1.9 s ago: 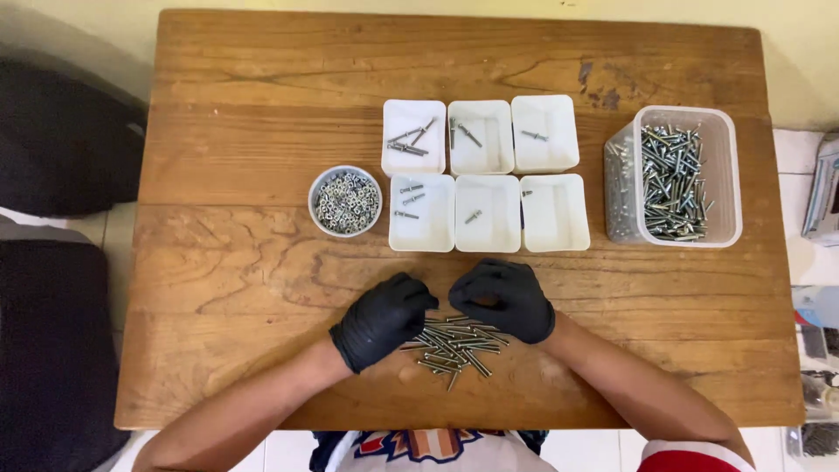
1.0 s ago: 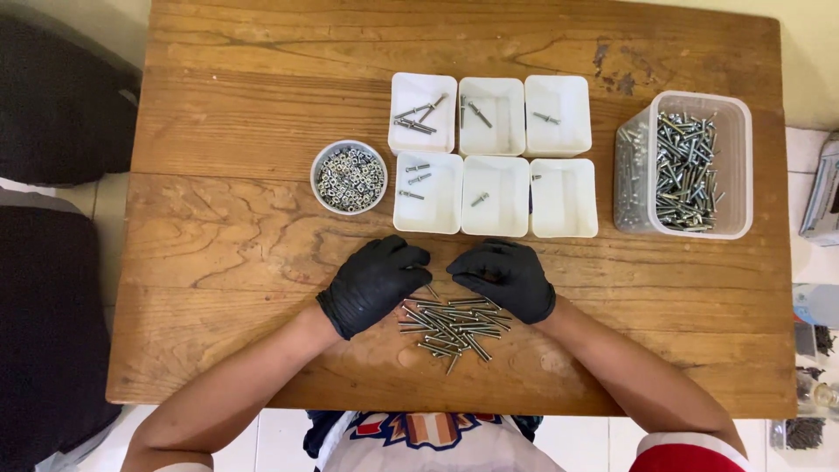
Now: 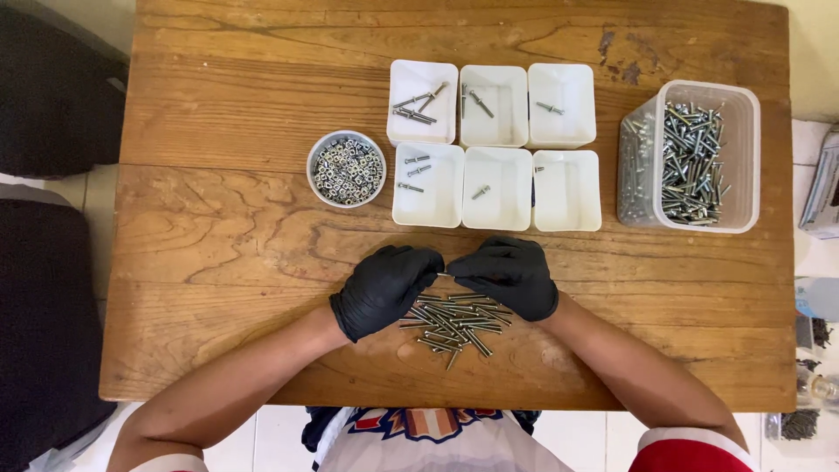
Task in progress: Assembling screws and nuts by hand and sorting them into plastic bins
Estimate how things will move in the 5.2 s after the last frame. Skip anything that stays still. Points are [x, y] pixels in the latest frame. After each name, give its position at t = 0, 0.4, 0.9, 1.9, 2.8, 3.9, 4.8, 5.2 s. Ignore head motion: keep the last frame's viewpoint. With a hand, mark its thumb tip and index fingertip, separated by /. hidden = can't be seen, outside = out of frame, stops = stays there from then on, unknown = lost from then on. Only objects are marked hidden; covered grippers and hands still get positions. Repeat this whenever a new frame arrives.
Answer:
left hand: [428, 294]/[440, 252] [429, 301]/[439, 254] [420, 295]/[441, 266] [432, 274]/[444, 273] [424, 269]/[432, 261] [439, 279]/[441, 272] [430, 271]/[434, 263] [427, 270]/[433, 263]
right hand: [458, 276]/[453, 268] [457, 274]/[453, 267] [453, 279]/[452, 272] [462, 277]/[455, 272] [478, 250]/[475, 288] [464, 271]/[460, 263] [485, 256]/[462, 266] [490, 257]/[460, 235]

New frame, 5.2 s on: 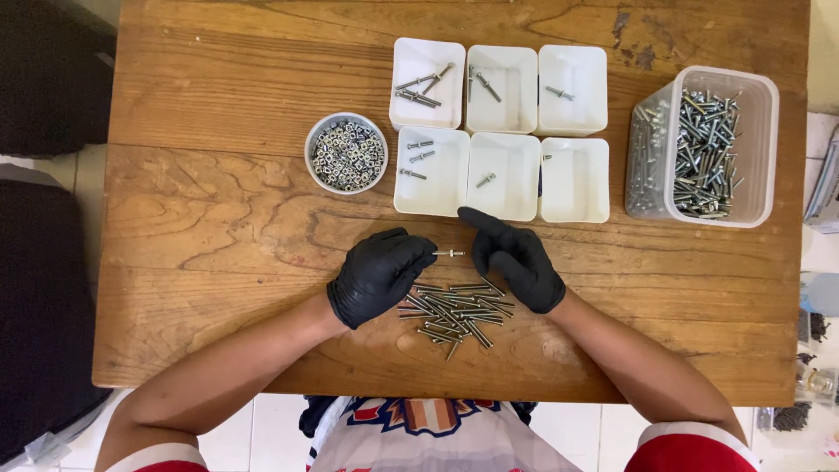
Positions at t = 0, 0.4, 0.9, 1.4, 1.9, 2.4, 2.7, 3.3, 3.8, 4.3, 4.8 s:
right hand: [494, 247]/[463, 224] [486, 250]/[455, 230] [479, 257]/[460, 257] [486, 243]/[470, 273] [480, 248]/[475, 276] [481, 248]/[467, 265] [475, 252]/[461, 256] [475, 261]/[471, 275] [473, 254]/[470, 271] [471, 253]/[463, 271] [472, 256]/[457, 255]

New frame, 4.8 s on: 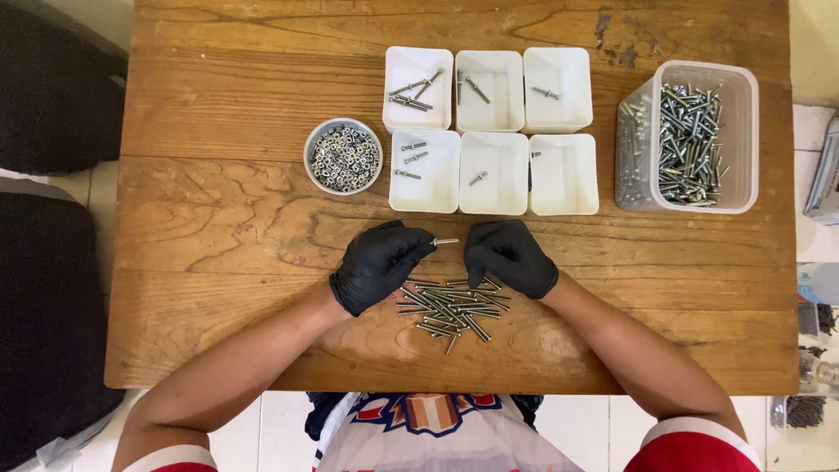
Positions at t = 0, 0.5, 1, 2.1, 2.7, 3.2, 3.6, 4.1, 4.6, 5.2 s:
long silver screw: [444, 241] [447, 243] [447, 243] [451, 248] [433, 258] [436, 260] [429, 254] [429, 254] [434, 258] [435, 261]
small hex nut: [437, 243] [437, 244] [437, 244] [439, 249] [433, 258] [435, 260] [429, 254] [429, 254] [434, 258] [435, 261]
long screw with nut: [412, 104] [412, 104] [412, 104] [412, 104] [412, 104] [412, 104] [424, 157] [442, 235] [442, 254] [443, 261]
left hand: [427, 247]/[431, 239] [429, 249]/[432, 242] [429, 249]/[433, 244] [436, 253]/[437, 250] [441, 261]/[444, 251] [441, 266]/[437, 259] [437, 262]/[431, 256] [436, 259]/[430, 255] [437, 264]/[430, 258] [440, 264]/[429, 260]
right hand: [466, 250]/[452, 250] [465, 250]/[459, 266] [463, 261]/[460, 276] [464, 243]/[449, 229] [445, 257]/[446, 241] [431, 120]/[435, 112] [419, 95]/[420, 95] [441, 242]/[431, 216] [452, 255]/[449, 232] [449, 271]/[438, 243]

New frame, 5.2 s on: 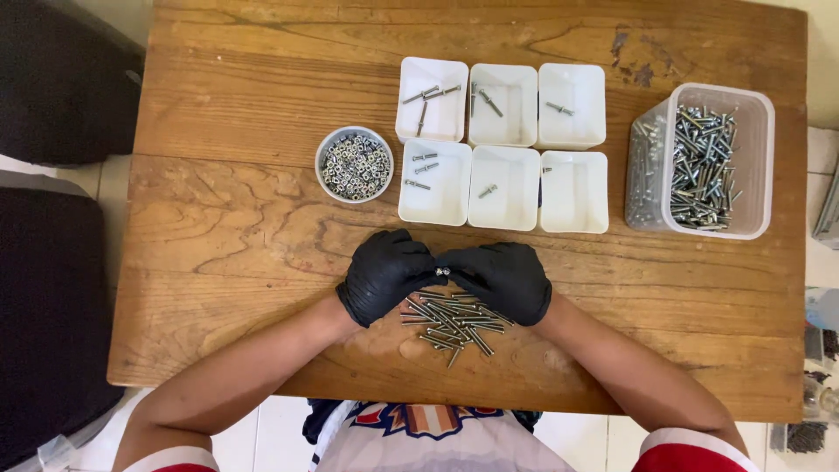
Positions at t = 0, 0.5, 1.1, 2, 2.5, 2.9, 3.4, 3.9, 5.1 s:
long silver screw: [439, 271] [443, 267] [447, 139] [452, 100] stops
small hex nut: [439, 271] [443, 267] [447, 139] [452, 88] stops
long screw with nut: [447, 271] [449, 266] [453, 136] [412, 95] stops
shorter silver screw: [494, 295] [494, 295] [494, 295] [494, 295] [479, 284] [466, 275] [449, 264] [428, 260] [437, 268]
medium screw with nut: [417, 185] [417, 185] [417, 185] [417, 185] [417, 185] [417, 185] [417, 185] [417, 185] [443, 270]
left hand: [444, 275]/[433, 270] [442, 277]/[437, 269] [442, 264]/[442, 248] [441, 265]/[442, 253] [441, 262]/[442, 252] [440, 262]/[443, 252] [449, 285]/[448, 271] [438, 268]/[434, 259] [443, 279]/[433, 262]
right hand: [452, 281]/[443, 253] [447, 271]/[438, 254] [455, 136]/[461, 123] [483, 283]/[478, 267] [488, 266]/[478, 243] [501, 279]/[498, 254] [463, 280]/[447, 268] [457, 286]/[445, 267] [445, 272]/[446, 257]

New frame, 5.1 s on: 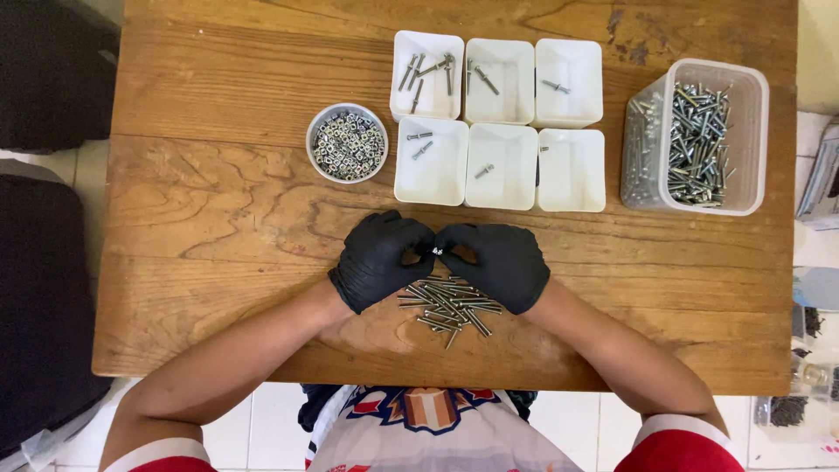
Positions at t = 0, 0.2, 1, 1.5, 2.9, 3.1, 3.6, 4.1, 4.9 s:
medium screw with nut: [440, 252] [438, 249] [416, 163] stops
short screw with nut: [556, 87] [556, 87] hidden hidden hidden [515, 85] [440, 241] [438, 241] [558, 87]
left hand: [440, 261]/[430, 245] [438, 259]/[429, 240] [437, 260]/[429, 241] [419, 252]/[426, 246] [416, 250]/[424, 241] [418, 251]/[424, 244] [443, 256]/[429, 240] [438, 251]/[427, 239] [428, 248]/[430, 244]
right hand: [443, 254]/[444, 239] [443, 255]/[445, 238] [508, 102]/[507, 74] [548, 92]/[543, 85] [509, 107]/[504, 95] [519, 105]/[509, 87] [441, 247]/[445, 223] [443, 244]/[442, 228] [562, 104]/[562, 91]

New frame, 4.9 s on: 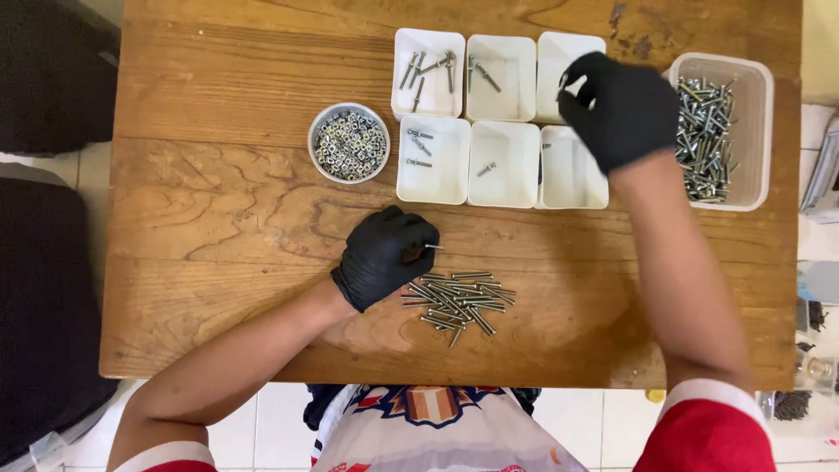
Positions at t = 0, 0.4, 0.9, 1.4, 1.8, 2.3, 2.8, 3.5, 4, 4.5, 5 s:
shorter silver screw: [434, 246] [441, 249] [438, 249] [437, 246] [438, 242] [447, 245] [459, 257] [458, 270] [458, 257] [458, 253] [451, 245]
short screw with nut: [562, 83] [554, 82] [545, 82] stops
small hex nut: hidden hidden hidden hidden hidden hidden [470, 262] [467, 261] [466, 261] [467, 254] [460, 246]
left hand: [433, 247]/[434, 243] [440, 251]/[440, 246] [436, 246]/[434, 233] [437, 248]/[434, 243] [439, 244]/[434, 239] [444, 244]/[442, 241] [450, 252]/[454, 247] [453, 265]/[459, 264] [449, 253]/[450, 251] [445, 250]/[445, 245] [439, 227]/[439, 237]
right hand: [566, 100]/[566, 87] [436, 119]/[427, 105] [352, 146]/[357, 146] [401, 179]/[403, 177] [484, 257]/[479, 253] [475, 255]/[474, 243] [472, 265]/[472, 252] [469, 281]/[466, 273] [473, 264]/[465, 249] [469, 267]/[466, 242] [476, 266]/[472, 241]

